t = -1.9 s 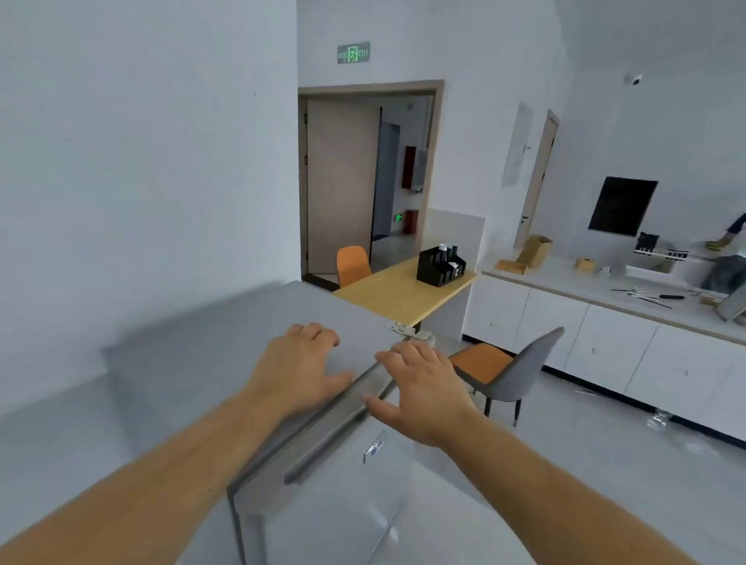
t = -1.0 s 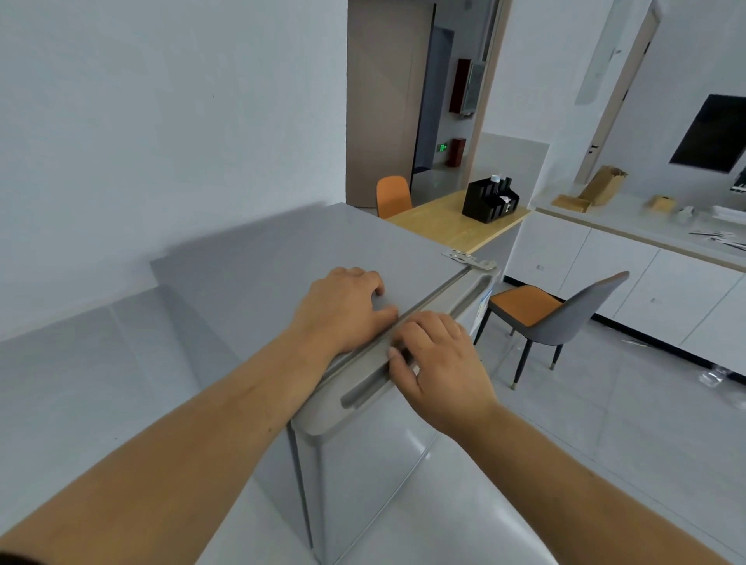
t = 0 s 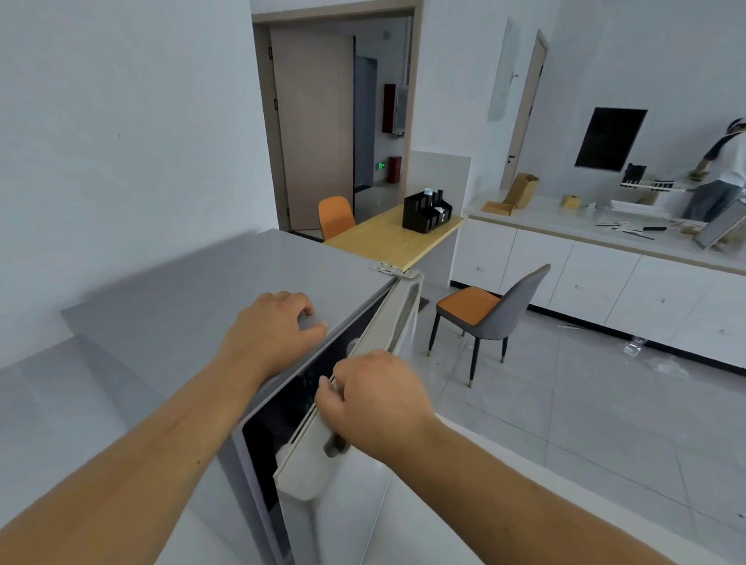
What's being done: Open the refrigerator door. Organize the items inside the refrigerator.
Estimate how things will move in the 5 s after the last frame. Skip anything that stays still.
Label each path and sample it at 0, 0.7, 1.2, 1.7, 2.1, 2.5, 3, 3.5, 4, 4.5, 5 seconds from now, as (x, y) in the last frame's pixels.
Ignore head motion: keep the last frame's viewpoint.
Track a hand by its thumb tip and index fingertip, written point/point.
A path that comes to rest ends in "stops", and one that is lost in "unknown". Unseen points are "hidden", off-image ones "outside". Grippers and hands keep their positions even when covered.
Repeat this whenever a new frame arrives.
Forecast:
gray mini fridge door: (356, 454) (360, 453) (416, 447) (449, 446) (469, 437) (489, 424) (501, 414) (503, 407) (504, 371) stops
left hand: (321, 323)/(309, 315) (320, 322)/(309, 315) (327, 324)/(316, 318) (336, 356)/(340, 315) (339, 361)/(340, 315) (341, 358)/(340, 312) (338, 357)/(339, 313) (335, 355)/(337, 318) (380, 420)/(365, 392) (344, 411)/(313, 394) (342, 421)/(321, 410)
right hand: (325, 374)/(353, 403) (314, 378)/(338, 363) (432, 399)/(436, 351) (480, 387)/(483, 356) (500, 387)/(511, 356) (531, 371)/(541, 342) (546, 353)/(555, 320) (550, 354)/(559, 318) (436, 395)/(438, 377) (346, 395)/(358, 402) (327, 397)/(335, 407)

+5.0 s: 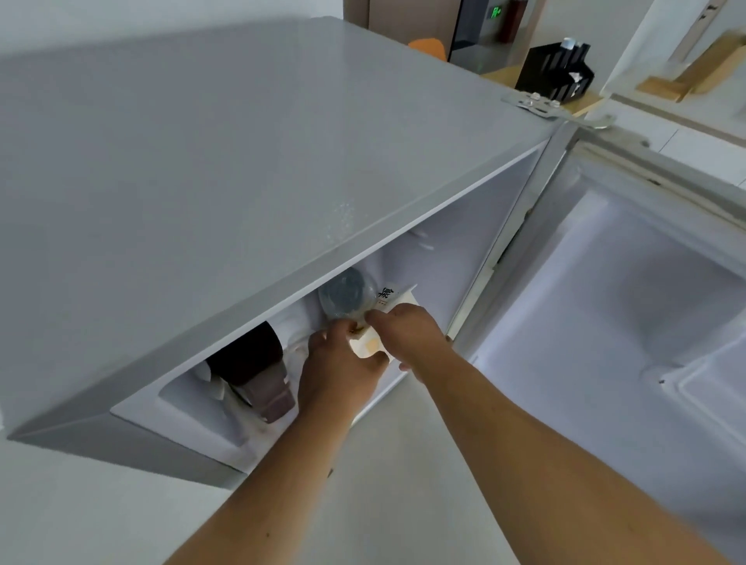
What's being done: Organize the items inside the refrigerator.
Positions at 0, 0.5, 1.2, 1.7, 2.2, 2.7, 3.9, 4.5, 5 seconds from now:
white food bag with yellow label: (379, 324) (377, 324) (402, 309) (393, 289) (389, 289) (381, 299) (393, 290) stops
clear plastic cup: (346, 291) (346, 291) (346, 291) (346, 291) (346, 291) (344, 287) (364, 355) hidden hidden
clear plastic cup: (298, 355) (298, 355) (298, 355) (298, 355) (298, 355) (298, 355) (298, 355) (305, 357) (329, 348)
left hand: (385, 351)/(358, 327) (378, 352)/(349, 326) (425, 342)/(394, 318) (432, 307)/(392, 294) (407, 324)/(388, 312) (328, 277)/(316, 276) (369, 365)/(341, 356) (325, 371)/(298, 364) (344, 371)/(314, 346)
right hand: (370, 313)/(379, 329) (372, 310)/(377, 319) (413, 296)/(414, 296) (411, 272)/(403, 261) (411, 278)/(408, 260) (380, 269)/(382, 260) (388, 358)/(385, 352) (316, 364)/(301, 315) (325, 365)/(325, 316)

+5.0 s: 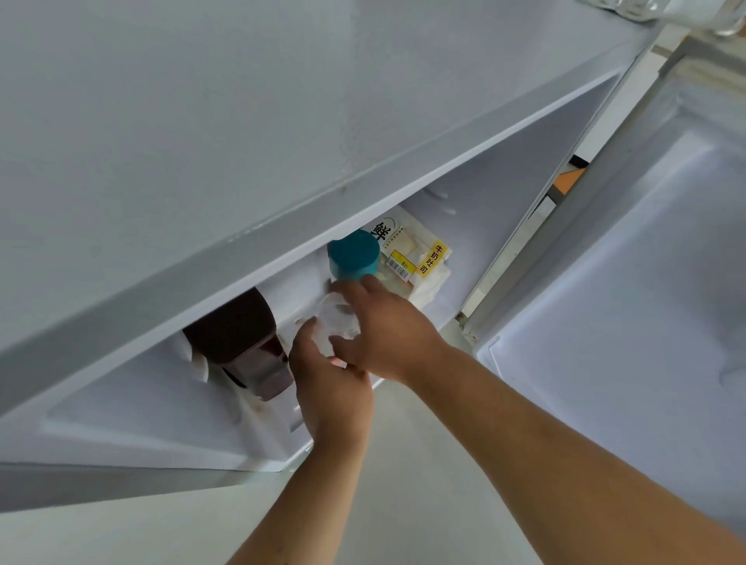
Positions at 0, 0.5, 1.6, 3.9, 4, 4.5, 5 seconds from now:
clear plastic cup: (335, 320) (376, 316) hidden hidden (365, 323) (373, 326) (444, 351)
dark brown lidded container: (233, 330) (233, 330) (229, 329) (317, 304) stops
left hand: (351, 348)/(318, 318) (383, 334)/(358, 305) (239, 343)/(297, 342) (347, 357)/(313, 322) (348, 364)/(316, 343) (374, 374)/(363, 357) (403, 368)/(380, 318)
right hand: (330, 341)/(331, 285) (367, 329)/(376, 282) (243, 298)/(269, 308) (340, 341)/(318, 307) (362, 324)/(357, 292) (368, 330)/(373, 285) (428, 364)/(444, 319)

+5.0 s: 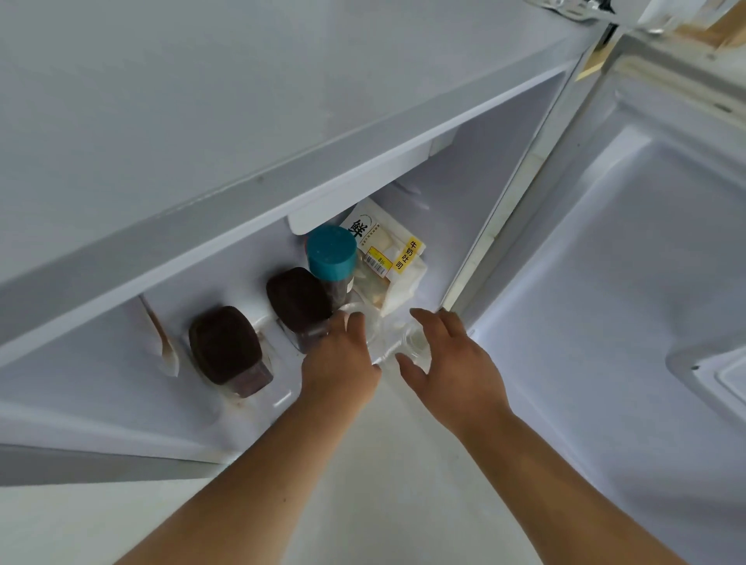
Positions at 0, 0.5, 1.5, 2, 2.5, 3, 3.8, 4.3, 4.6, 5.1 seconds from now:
clear plastic cup: (364, 326) (361, 303) (352, 322) (346, 333) (348, 335) (350, 337) (364, 314) (375, 337) (397, 371) (387, 511)
clear plastic cup: (416, 344) (418, 359) (373, 331) (351, 317) (356, 320) (361, 323) (431, 351) (433, 359) (447, 376) (481, 472)
dark brown lidded container: (228, 348) (228, 348) (229, 347) (233, 324) (249, 330) (254, 337) stops
left hand: (379, 362)/(356, 313) (377, 339)/(367, 295) (261, 352)/(295, 355) unknown
right hand: (401, 357)/(416, 312) (409, 370)/(421, 323) (308, 320)/(311, 313) (227, 356)/(215, 348) (318, 312)/(310, 289) (367, 335)/(367, 291) (420, 364)/(431, 320) (427, 371)/(440, 328) (437, 386)/(449, 341) (464, 490)/(471, 419)

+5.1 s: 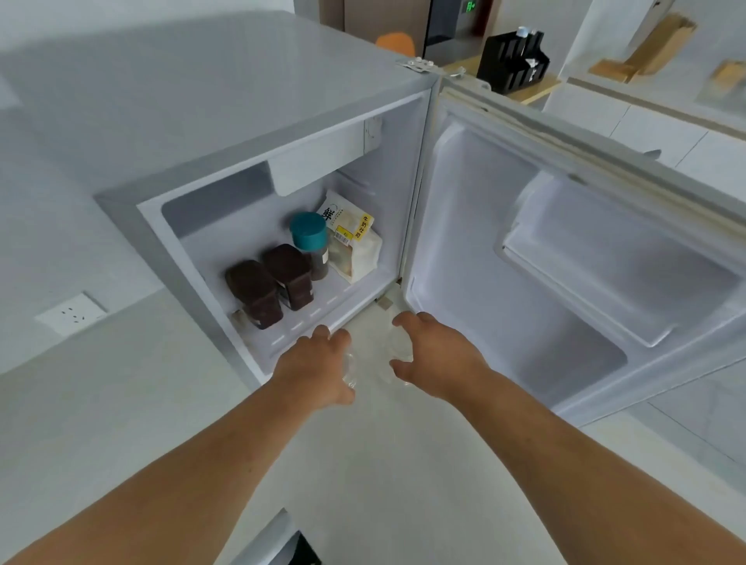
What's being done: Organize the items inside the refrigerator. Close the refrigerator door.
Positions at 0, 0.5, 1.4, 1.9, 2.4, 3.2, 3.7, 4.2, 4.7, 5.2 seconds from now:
gray mini fridge door: (559, 250) (559, 250) (559, 250) (559, 250) (559, 250) (559, 250) (559, 250) (559, 250) (517, 294) (499, 304)
clear plastic cup: (342, 368) (258, 435) (154, 423) (151, 424) (153, 423) (108, 427) hidden hidden hidden hidden
clear plastic cup: (403, 345) (333, 397) (207, 420) (199, 419) (200, 420) hidden hidden hidden hidden hidden
left hand: (352, 394)/(342, 342) (273, 468)/(274, 404) (168, 454)/(182, 403) (164, 453)/(180, 402) (162, 452)/(182, 403) (273, 389)/(275, 375) (401, 247)/(383, 183) (344, 110)/(319, 64) (299, 110)/(295, 103) (282, 90)/(293, 102)
right hand: (393, 358)/(398, 316) (322, 412)/(326, 362) (205, 435)/(212, 395) (198, 434)/(203, 397) (199, 436)/(204, 400) (294, 361)/(320, 335) (404, 226)/(440, 155) (580, 130)/(624, 70) (684, 169)/(663, 176) (630, 191)/(609, 205)

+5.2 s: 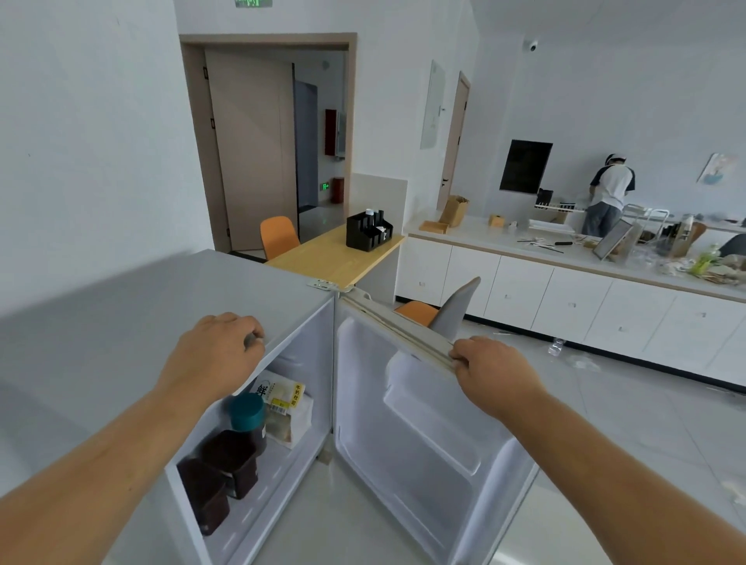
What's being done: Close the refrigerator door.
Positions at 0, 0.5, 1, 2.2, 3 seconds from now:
gray mini fridge door: (420, 425) (389, 445) (359, 451) (289, 466) (279, 469)
right hand: (460, 356)/(454, 363) (401, 380)/(397, 395) (342, 399)/(349, 421) (251, 403)/(261, 412) (235, 405)/(234, 375)

